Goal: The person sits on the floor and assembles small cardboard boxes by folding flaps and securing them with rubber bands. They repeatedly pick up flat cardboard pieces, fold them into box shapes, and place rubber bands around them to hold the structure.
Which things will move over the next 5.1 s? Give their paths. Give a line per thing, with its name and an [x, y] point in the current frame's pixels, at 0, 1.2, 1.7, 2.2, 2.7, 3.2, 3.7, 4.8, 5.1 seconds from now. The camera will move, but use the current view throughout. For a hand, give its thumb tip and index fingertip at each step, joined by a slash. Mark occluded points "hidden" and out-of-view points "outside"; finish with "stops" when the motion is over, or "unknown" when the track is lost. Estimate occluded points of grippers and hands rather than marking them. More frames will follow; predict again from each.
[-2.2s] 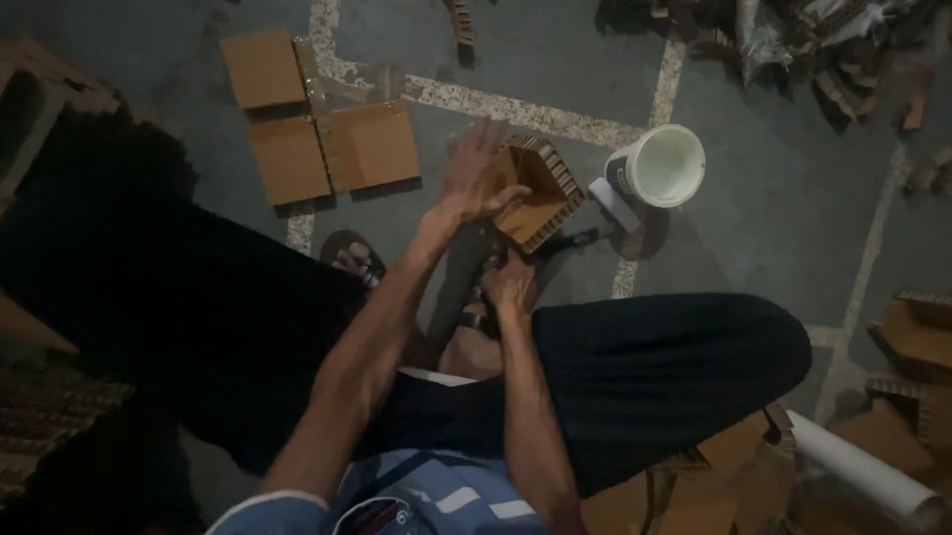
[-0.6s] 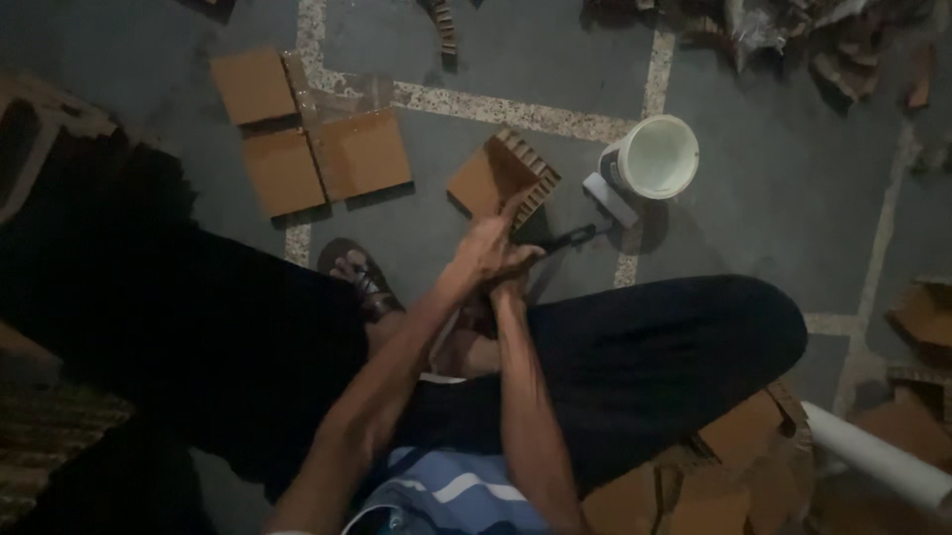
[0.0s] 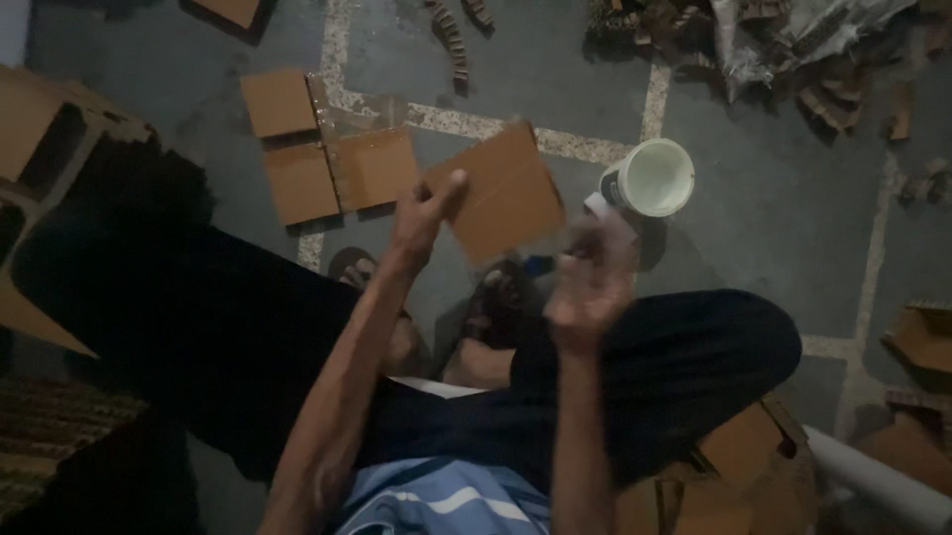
folded honeycomb cardboard corner: [495, 193] [485, 277] [481, 273] [480, 274] [480, 267] [481, 265] [478, 259] [487, 262] [488, 269]
left hand: [460, 179]/[466, 183] [473, 249]/[463, 237] [472, 245]/[461, 233] [469, 243]/[463, 233] [468, 235]/[465, 227] [468, 228]/[468, 217] [461, 223]/[464, 213] [478, 231]/[471, 212] [485, 241]/[478, 206]
right hand: [549, 264]/[592, 224] [631, 337]/[640, 203] [626, 339]/[630, 208] [629, 342]/[635, 199] [629, 311]/[631, 185] [619, 338]/[632, 207] [646, 308]/[651, 175] [658, 212]/[643, 102] [664, 207]/[648, 101]

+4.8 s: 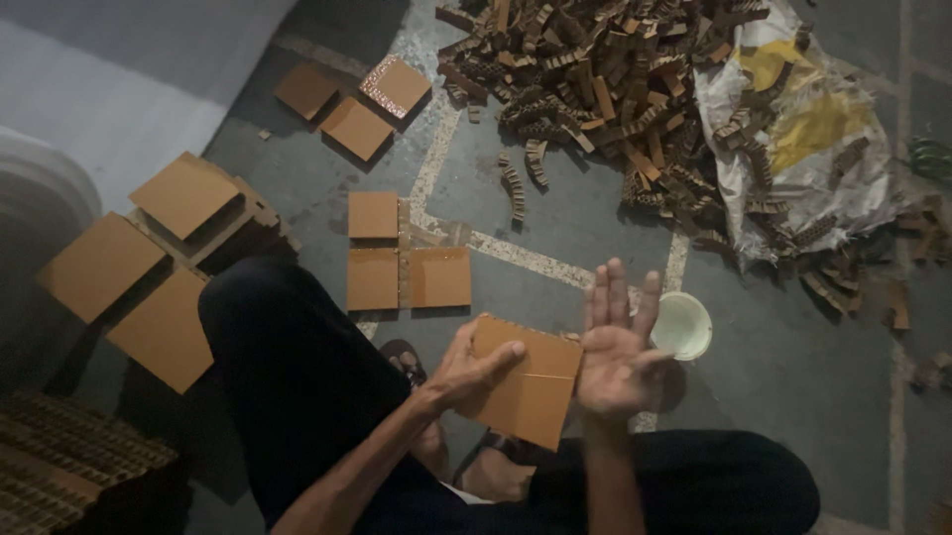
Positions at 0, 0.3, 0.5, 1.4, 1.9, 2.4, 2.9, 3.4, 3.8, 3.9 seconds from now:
folded honeycomb cardboard corner: [524, 380] [524, 387] [527, 386] [521, 361] [539, 387] [521, 327] [525, 356] [524, 369] [506, 333] [502, 322]
left hand: [522, 352]/[513, 336] [527, 360]/[520, 332] [530, 359]/[521, 337] [515, 325]/[512, 316] [537, 357]/[530, 339] [493, 292]/[500, 297] [512, 323]/[506, 314] [514, 334]/[512, 323] [488, 298]/[487, 295] [479, 288]/[478, 287]
right hand: [674, 353]/[661, 272] [679, 350]/[664, 271] [689, 358]/[690, 283] [637, 457]/[642, 354] [699, 355]/[708, 275] [755, 400]/[736, 286] [685, 368]/[688, 265] [662, 358]/[676, 258] [635, 421]/[638, 309] [653, 438]/[640, 323]

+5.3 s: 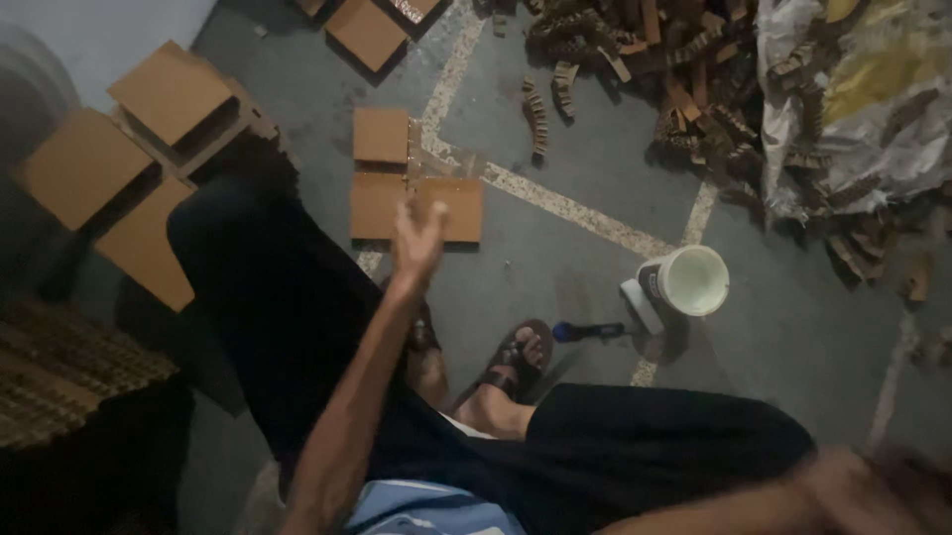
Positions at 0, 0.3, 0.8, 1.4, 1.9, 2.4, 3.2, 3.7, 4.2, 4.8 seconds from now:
folded honeycomb cardboard corner: [402, 186] [402, 186] [475, 222] [505, 246] [505, 237] [513, 235] [526, 253] [559, 276] [571, 293] [602, 320]
left hand: [442, 210]/[421, 203] [386, 203]/[346, 210] [447, 260]/[436, 249] [475, 296]/[468, 289] [470, 256]/[459, 238] [497, 240]/[500, 229] [514, 269]/[537, 250] [548, 272]/[547, 249] [537, 267]/[543, 243] [551, 278]/[555, 259]
right hand: [645, 290]/[661, 288] [512, 250]/[534, 239] [503, 260]/[529, 264] [526, 295]/[538, 292] [524, 280]/[531, 285] [523, 279]/[530, 282] [525, 277]/[532, 275] [532, 285]/[540, 276] [593, 321]/[607, 304] outside

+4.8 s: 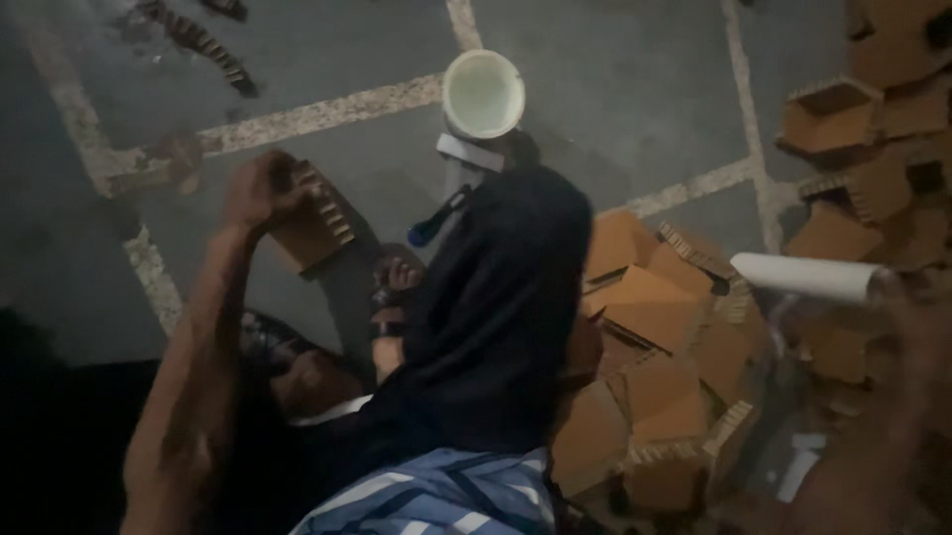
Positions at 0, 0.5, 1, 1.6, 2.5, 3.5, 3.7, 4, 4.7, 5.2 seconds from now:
folded honeycomb cardboard corner: [309, 220] [306, 203] [307, 199] stops
white roll with cardboard core: [815, 278] [815, 278] [815, 278] [815, 283] [822, 282] [825, 278] [823, 278] [789, 272] stops
bunch of rubber bands: hidden hidden hidden hidden hidden hidden hidden [726, 180] [402, 163] [402, 163]
left hand: [307, 184]/[296, 162] [308, 185]/[293, 166] [310, 190]/[289, 167] [305, 192]/[280, 173] [300, 171]/[282, 147] [299, 168]/[284, 141] [301, 168]/[284, 141] [299, 168]/[282, 142] [300, 159]/[283, 135] [302, 165]/[289, 143]
right hand: [890, 272]/[911, 268] [895, 272]/[916, 272] [874, 259]/[897, 260] [873, 270]/[900, 272] [863, 263]/[890, 266] [882, 262]/[902, 262] [877, 261]/[896, 260] [726, 227]/[737, 211] [437, 172]/[441, 165] [422, 156]/[424, 150]

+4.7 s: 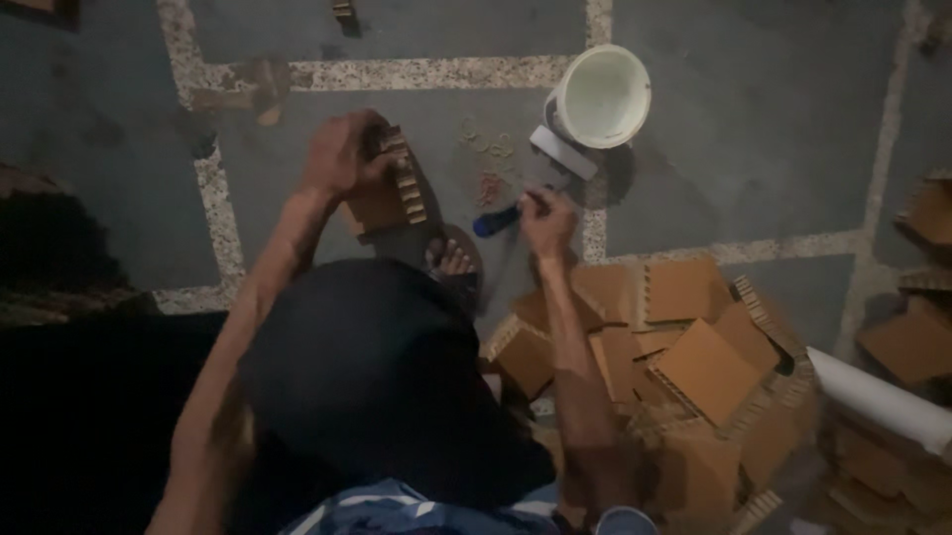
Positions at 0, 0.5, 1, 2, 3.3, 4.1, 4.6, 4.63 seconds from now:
folded honeycomb cardboard corner: [384, 187] [385, 189] [382, 197] [348, 205] [387, 187] [300, 184] [331, 290] [327, 293]
yellow-green rubber band: hidden hidden [450, 76] [346, 209] hidden hidden [364, 270] [362, 272]
left hand: [391, 157]/[380, 126] [391, 162]/[385, 136] [388, 152]/[387, 136] [278, 185]/[290, 157] [390, 158]/[306, 97] [347, 217]/[328, 185] [248, 274]/[285, 242] [247, 278]/[282, 242]
right hand: [524, 196]/[529, 188] [513, 174]/[517, 167] [456, 68]/[465, 50] [413, 193]/[416, 182] [397, 231]/[414, 209] [341, 255]/[349, 234] [494, 360]/[426, 173] [484, 364]/[418, 174]

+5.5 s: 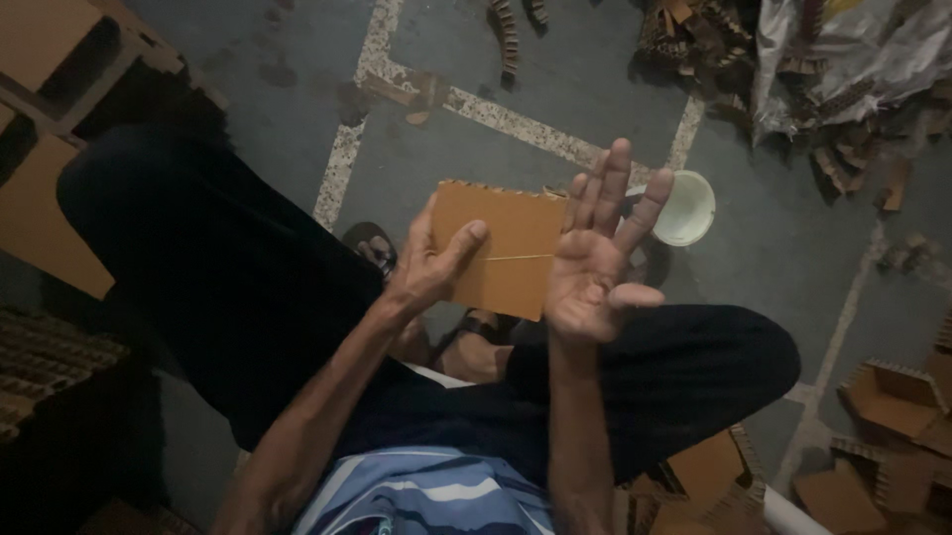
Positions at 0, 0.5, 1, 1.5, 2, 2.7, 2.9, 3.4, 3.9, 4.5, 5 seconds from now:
folded honeycomb cardboard corner: [500, 250] [500, 250] [499, 251] [501, 251] [499, 250] [494, 243] [496, 243] [507, 262] [516, 271] [513, 263] [509, 257]
yellow-green rubber band: [515, 257] [515, 257] [514, 259] [516, 260] [514, 259] [509, 252] [511, 252] [523, 271] [529, 283] [528, 273] [522, 265]
left hand: [480, 227]/[476, 201] [482, 230]/[473, 201] [481, 231]/[475, 203] [482, 233]/[474, 205] [482, 232]/[475, 203] [475, 218]/[474, 193] [475, 218]/[477, 193] [490, 236]/[491, 209] [499, 245]/[500, 213] [497, 238]/[498, 213] [494, 231]/[497, 208]
right hand: [663, 304]/[668, 176] [648, 298]/[649, 177] [645, 296]/[639, 179] [643, 297]/[638, 180] [642, 298]/[637, 176] [661, 331]/[660, 210] [661, 332]/[660, 208] [708, 296]/[707, 180] [735, 274]/[720, 158] [743, 282]/[732, 167] [700, 309]/[707, 194]

